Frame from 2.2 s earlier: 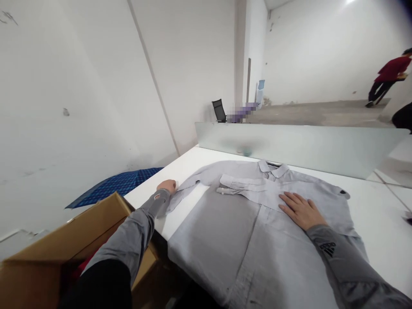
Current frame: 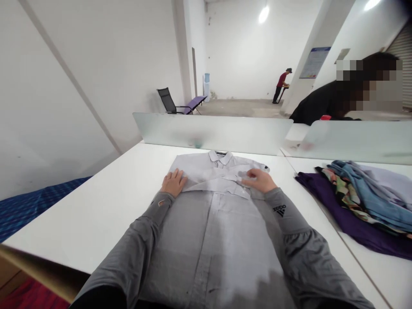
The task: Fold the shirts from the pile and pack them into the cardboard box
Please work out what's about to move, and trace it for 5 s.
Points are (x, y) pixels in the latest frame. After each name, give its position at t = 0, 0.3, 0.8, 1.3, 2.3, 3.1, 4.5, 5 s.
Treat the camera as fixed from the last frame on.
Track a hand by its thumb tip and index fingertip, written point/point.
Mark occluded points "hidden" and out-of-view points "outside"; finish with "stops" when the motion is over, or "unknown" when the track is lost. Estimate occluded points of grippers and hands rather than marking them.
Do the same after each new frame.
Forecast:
plain grey button-up shirt: (212, 208) (212, 208) (211, 208) (211, 208) (212, 208) (208, 218) (215, 269) (218, 260)
left hand: (186, 179)/(184, 172) (185, 177)/(182, 170) (182, 173)/(181, 177) (186, 177)/(180, 171) (192, 166)/(190, 163) (166, 233)/(172, 215) outside (100, 254)/(115, 237)
right hand: (245, 181)/(247, 177) (242, 188)/(237, 187) (244, 183)/(248, 185) (255, 180)/(254, 180) (254, 176)/(255, 173) (250, 218)/(246, 205) outside (384, 268)/(348, 244)

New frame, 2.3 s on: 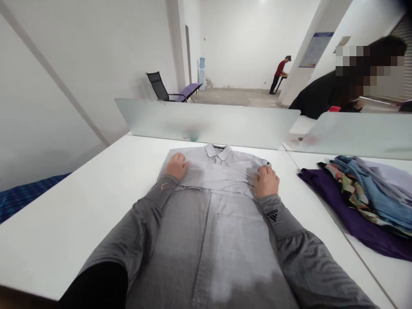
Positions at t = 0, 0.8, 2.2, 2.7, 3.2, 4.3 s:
plain grey button-up shirt: (209, 208) (205, 222) (216, 296) (222, 295) (218, 190) (217, 247)
left hand: (186, 162)/(184, 158) (157, 242)/(163, 220) outside (50, 308)/(81, 269) (169, 155)/(167, 155) (181, 272)/(190, 249)
right hand: (255, 173)/(256, 169) (252, 220)/(246, 205) outside outside/(376, 263) (277, 159)/(277, 158) (276, 258)/(258, 242)

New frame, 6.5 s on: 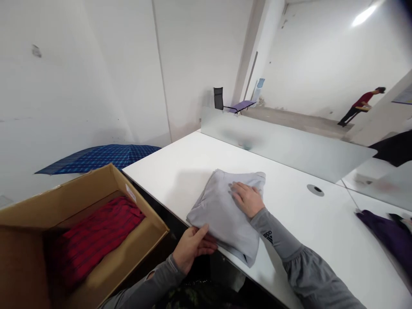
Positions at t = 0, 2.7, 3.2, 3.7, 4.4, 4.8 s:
plain grey button-up shirt: (227, 210) (94, 230) hidden hidden hidden hidden
left hand: (210, 223)/(209, 232) (137, 208)/(136, 203) unknown

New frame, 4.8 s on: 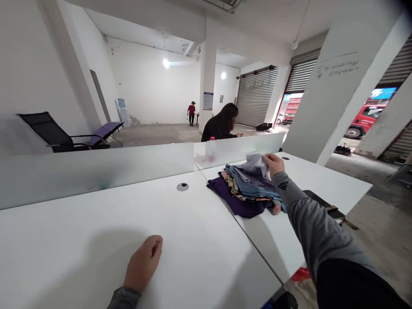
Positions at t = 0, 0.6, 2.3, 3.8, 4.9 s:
lavender striped shirt: (243, 193) (160, 250) hidden outside (143, 252)
left hand: (160, 242)/(161, 242) (128, 244)/(135, 235) unknown

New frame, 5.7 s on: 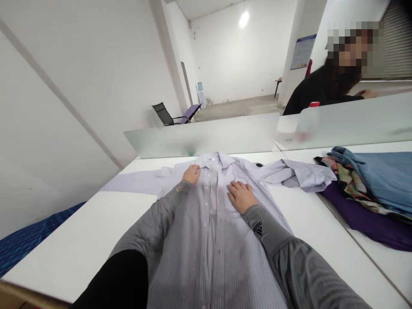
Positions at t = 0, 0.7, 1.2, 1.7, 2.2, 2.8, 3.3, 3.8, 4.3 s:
lavender striped shirt: (214, 219) (215, 221) (215, 221) (215, 221) (211, 232) (206, 242) (205, 226) (209, 220) (210, 219)
left hand: (200, 171)/(200, 168) (196, 183)/(195, 174) (206, 174)/(204, 170) (179, 291)/(184, 259) outside (171, 234)/(173, 221) (208, 220)/(207, 204) stops
right hand: (229, 193)/(226, 188) (229, 193)/(226, 187) (228, 194)/(226, 189) (228, 192)/(225, 186) (227, 190)/(226, 184) (229, 191)/(226, 185) (226, 169)/(230, 174) (220, 161)/(224, 159) (211, 164)/(212, 168)

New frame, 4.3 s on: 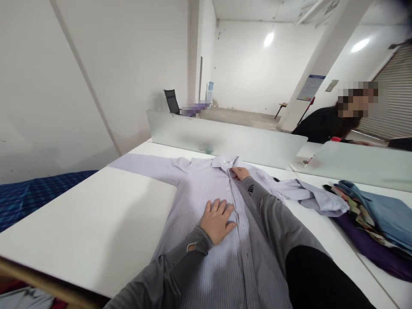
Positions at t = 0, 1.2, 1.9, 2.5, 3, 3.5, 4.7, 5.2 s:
lavender striped shirt: (233, 223) hidden (235, 236) (235, 236) (237, 243) (239, 244) (237, 240) (230, 233)
right hand: (233, 169)/(231, 172) (254, 220)/(251, 207) (253, 219)/(250, 206) (253, 217)/(250, 206) outside outside outside (257, 289)/(265, 302)

